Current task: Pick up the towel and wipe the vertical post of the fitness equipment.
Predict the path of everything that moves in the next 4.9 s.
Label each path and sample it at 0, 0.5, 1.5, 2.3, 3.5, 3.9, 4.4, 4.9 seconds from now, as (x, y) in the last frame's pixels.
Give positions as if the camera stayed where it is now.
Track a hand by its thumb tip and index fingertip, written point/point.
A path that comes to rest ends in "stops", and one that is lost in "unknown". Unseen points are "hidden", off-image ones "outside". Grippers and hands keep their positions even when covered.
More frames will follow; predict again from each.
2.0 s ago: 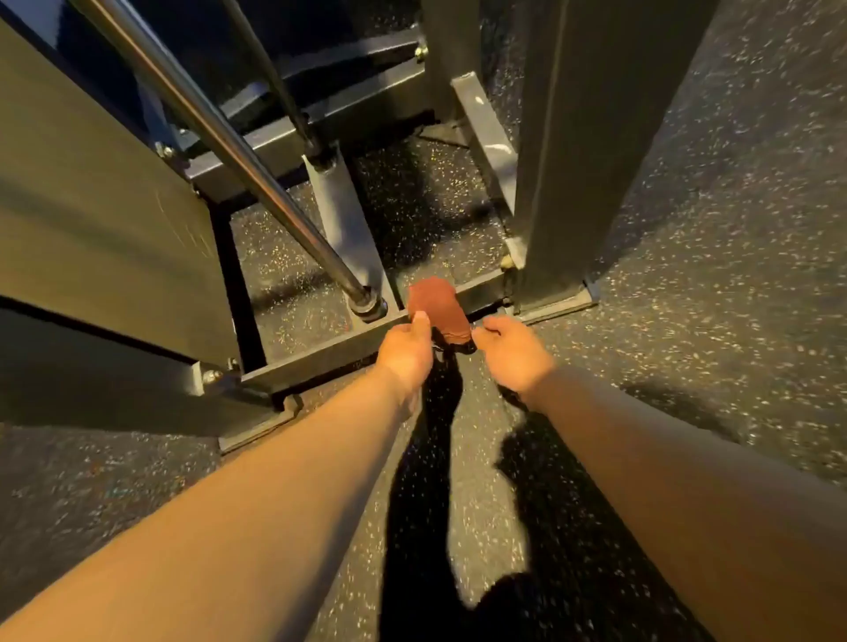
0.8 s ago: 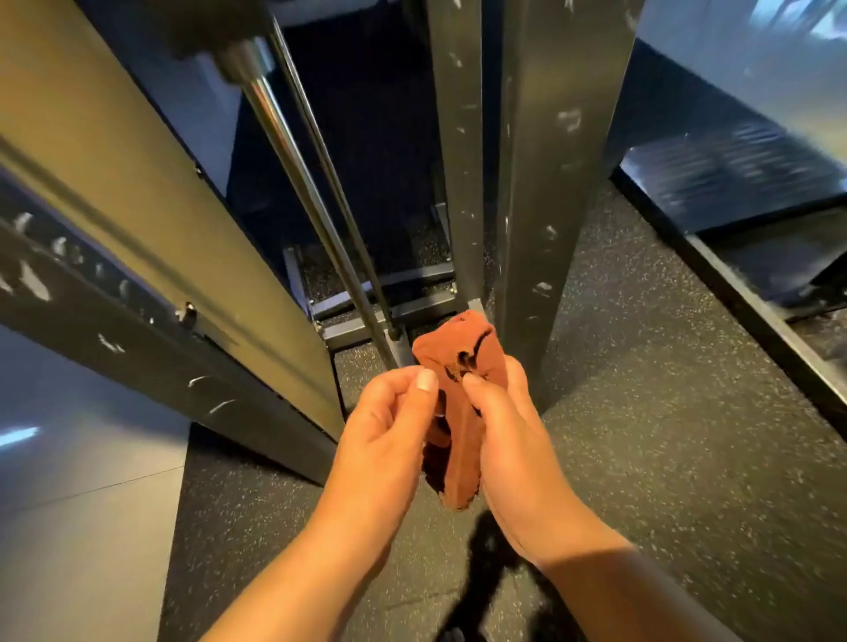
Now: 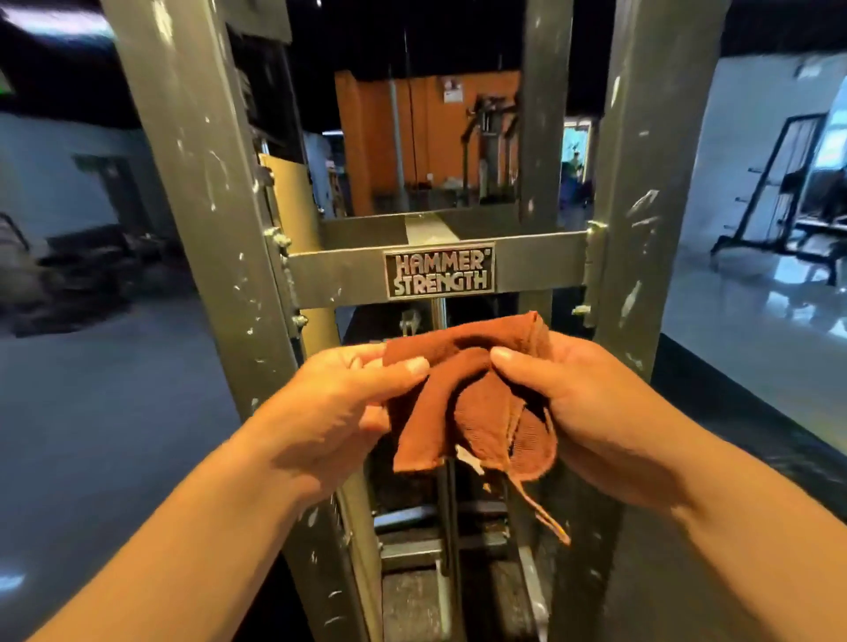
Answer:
rust-orange towel: (471, 394) (515, 317) outside outside outside outside outside outside
left hand: (425, 371)/(446, 355) (441, 308)/(464, 291) outside outside outside outside outside outside
right hand: (496, 358)/(466, 341) (601, 314)/(562, 340) outside outside outside outside outside outside

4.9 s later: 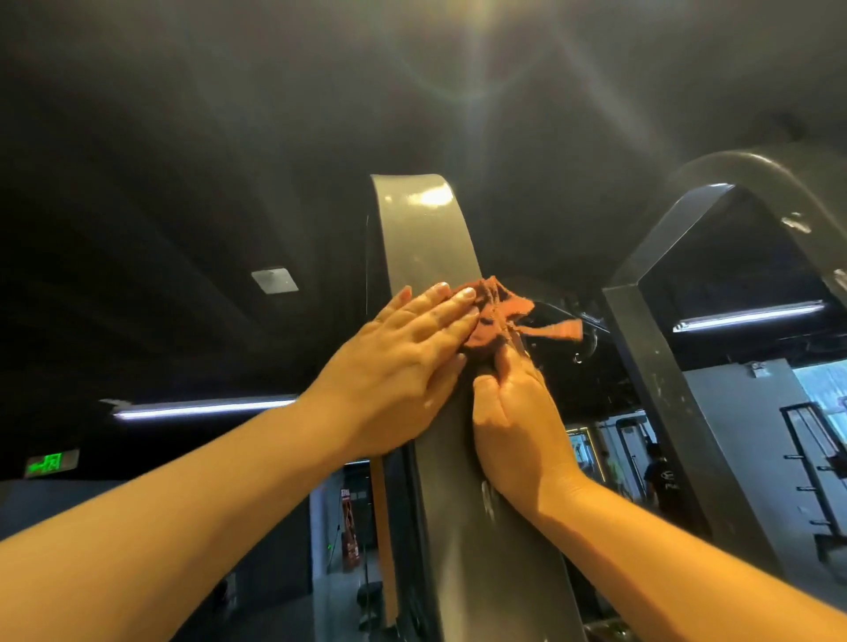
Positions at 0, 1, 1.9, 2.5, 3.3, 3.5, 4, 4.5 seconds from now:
rust-orange towel: (486, 318) (455, 385) (428, 420) (446, 384) (456, 436) (445, 331) (437, 347) (438, 401)
left hand: (466, 356)/(483, 298) (428, 389)/(472, 345) (413, 301)/(425, 254) (442, 346)/(449, 293) (431, 342)/(447, 289) (411, 318)/(422, 269) (424, 313)/(440, 260) (448, 336)/(463, 281)
right hand: (475, 368)/(464, 330) (427, 396)/(462, 327) (431, 435)/(432, 348) (447, 384)/(462, 314) (464, 450)/(469, 361) (427, 338)/(458, 277) (406, 370)/(450, 292) (403, 447)/(444, 349)

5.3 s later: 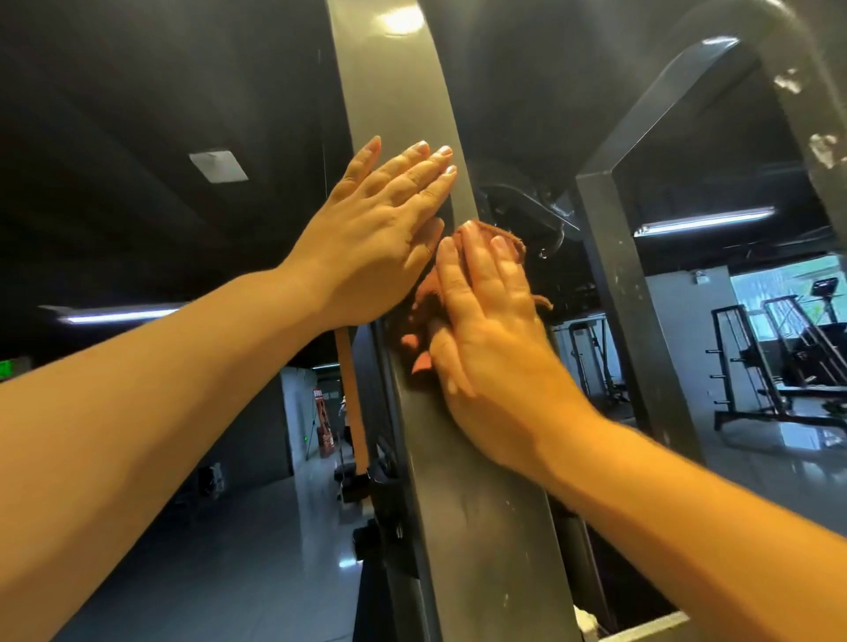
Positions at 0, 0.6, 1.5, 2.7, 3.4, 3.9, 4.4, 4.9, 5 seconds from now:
rust-orange towel: (438, 294) (417, 302) (431, 335) (438, 412) (476, 519) (501, 540) (519, 605) outside outside
left hand: (440, 218)/(451, 159) (392, 192)/(400, 128) (457, 198)/(485, 168) (468, 296)/(489, 238) (479, 392)/(502, 331) (488, 454)/(508, 387) (495, 475)/(515, 406) (504, 523)/(528, 455) (502, 530)/(526, 461)
right hand: (428, 320)/(446, 233) (414, 328)/(425, 245) (433, 353)/(464, 256) (430, 439)/(463, 340) (486, 548)/(500, 440) (507, 569)/(533, 474) outside/(545, 545) outside outside

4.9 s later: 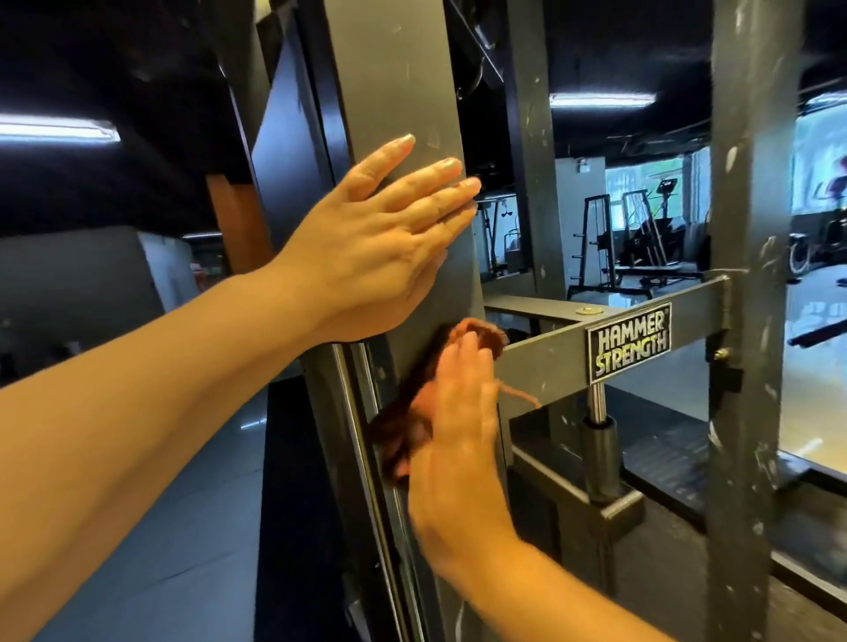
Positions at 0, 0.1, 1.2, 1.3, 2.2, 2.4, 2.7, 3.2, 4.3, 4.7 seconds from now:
rust-orange towel: (426, 397) (397, 424) (408, 83) (411, 49) outside outside outside outside outside outside
left hand: (443, 239)/(464, 194) (440, 248)/(461, 199) (466, 164)/(441, 83) (464, 140)/(441, 55) outside (446, 42)/outside outside outside outside outside
right hand: (416, 423)/(432, 351) (390, 480)/(384, 403) (481, 166)/(472, 77) (476, 135)/(460, 58) outside outside outside outside outside outside

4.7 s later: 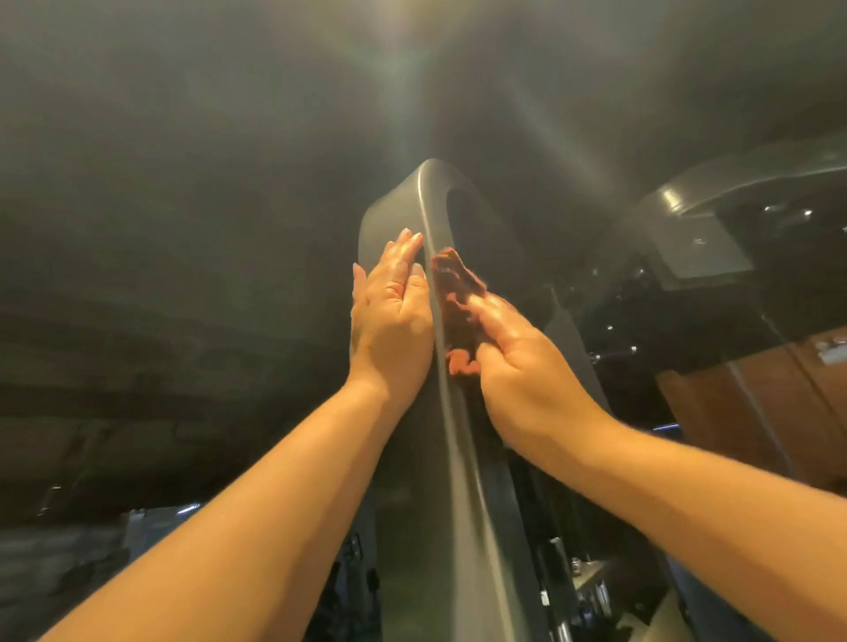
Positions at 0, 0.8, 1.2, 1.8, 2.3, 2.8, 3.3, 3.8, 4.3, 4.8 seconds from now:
rust-orange towel: (459, 307) (450, 257) (441, 222) (448, 255) (454, 277) (473, 371) (477, 397) (448, 280) (441, 251) (438, 243)
left hand: (420, 270)/(424, 235) (418, 273)/(415, 236) (420, 271)/(417, 235) (416, 270)/(420, 235) (416, 271)/(420, 236) (423, 284)/(417, 252) (427, 297)/(417, 259) stops
right hand: (470, 335)/(426, 298) (451, 273)/(428, 266) (441, 238)/(423, 223) (454, 284)/(429, 239) (460, 306)/(437, 262) (482, 420)/(466, 347) (477, 436)/(443, 374) (454, 290)/(431, 251) (451, 265)/(429, 232) (443, 255)/(421, 217)

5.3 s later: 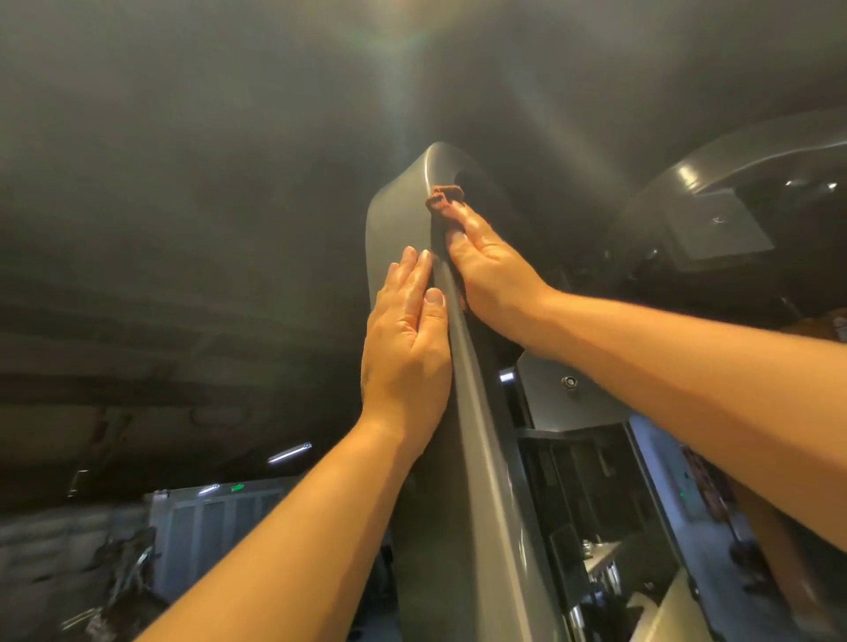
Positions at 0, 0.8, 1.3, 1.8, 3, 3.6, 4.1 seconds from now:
rust-orange towel: (445, 218) (492, 406) (503, 432) (505, 460) (500, 468) (469, 330) (466, 346)
left hand: (434, 288)/(423, 246) (454, 373)/(442, 318) (453, 379)/(440, 327) (462, 472)/(443, 402) (464, 473)/(446, 405) (455, 430)/(442, 364) (457, 431)/(441, 364)
right hand: (445, 224)/(430, 199) (499, 465)/(491, 382) (478, 481)/(473, 404) (505, 502)/(492, 417) (517, 532)/(502, 429) (475, 360)/(468, 309) (481, 392)/(473, 330)

